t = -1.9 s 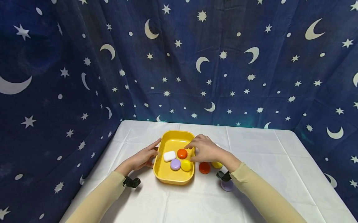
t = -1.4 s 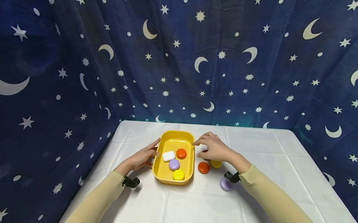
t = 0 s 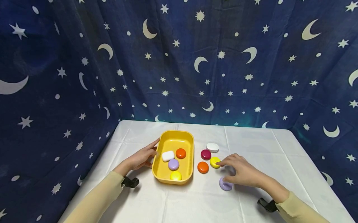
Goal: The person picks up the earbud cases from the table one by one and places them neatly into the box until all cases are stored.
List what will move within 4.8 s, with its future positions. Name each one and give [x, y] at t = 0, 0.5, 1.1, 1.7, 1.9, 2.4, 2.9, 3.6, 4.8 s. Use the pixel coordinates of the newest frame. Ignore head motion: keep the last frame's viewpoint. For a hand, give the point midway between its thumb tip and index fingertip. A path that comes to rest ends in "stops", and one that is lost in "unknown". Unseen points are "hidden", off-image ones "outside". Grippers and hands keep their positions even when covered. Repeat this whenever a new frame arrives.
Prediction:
round lavender earbud case: [225, 184] [225, 184] [225, 184] [226, 183] [225, 183] [226, 183] [215, 164] [187, 151] [184, 165]
right hand: [221, 174] [226, 182] [226, 186] [226, 186] [226, 186] [226, 186] [216, 166] [187, 153] [188, 154]

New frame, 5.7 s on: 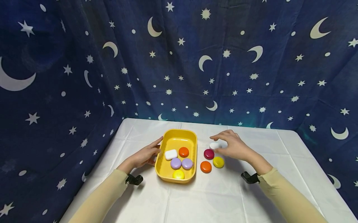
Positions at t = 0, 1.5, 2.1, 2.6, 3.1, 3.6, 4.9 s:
oval white earbud case: [215, 146] [215, 146] [216, 147] [216, 146] [215, 145] [212, 134] [181, 138]
right hand: [214, 146] [217, 147] [217, 149] [217, 149] [217, 147] [213, 136] [182, 140]

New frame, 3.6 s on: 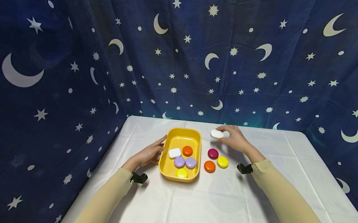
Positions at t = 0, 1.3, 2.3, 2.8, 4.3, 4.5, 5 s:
oval white earbud case: [217, 134] [185, 137] [180, 141] stops
right hand: [218, 136] [186, 139] [186, 135] [192, 134] [217, 150] [220, 153] [223, 160]

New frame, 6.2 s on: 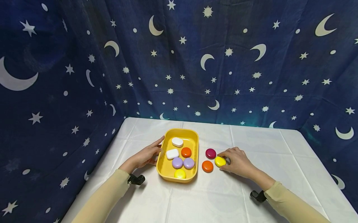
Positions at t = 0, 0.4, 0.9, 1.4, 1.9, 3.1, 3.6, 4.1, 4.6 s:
round yellow earbud case: [220, 162] [220, 161] [219, 154] [204, 146] [182, 151] [167, 170] stops
right hand: [220, 164] [220, 164] [220, 156] [204, 148] [182, 154] [177, 152] [184, 150] [200, 143] [209, 143]

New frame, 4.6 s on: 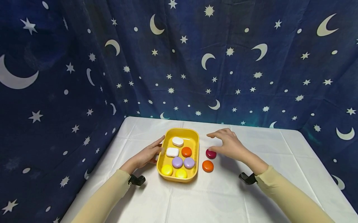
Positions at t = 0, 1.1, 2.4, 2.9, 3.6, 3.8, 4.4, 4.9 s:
round magenta earbud case: [211, 154] [211, 154] [211, 154] [211, 153] [210, 151] [210, 144] [195, 137] [191, 138]
right hand: [209, 143] [215, 151] [211, 154] [211, 155] [211, 153] [210, 146] [196, 138] [192, 139]

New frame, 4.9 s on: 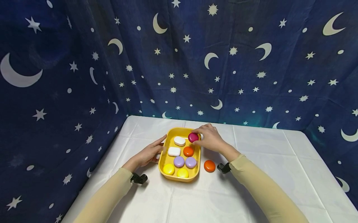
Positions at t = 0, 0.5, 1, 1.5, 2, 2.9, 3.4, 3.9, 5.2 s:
right hand: [194, 139] [197, 136] [203, 137] [211, 140] [215, 145] [214, 157] [211, 166] stops

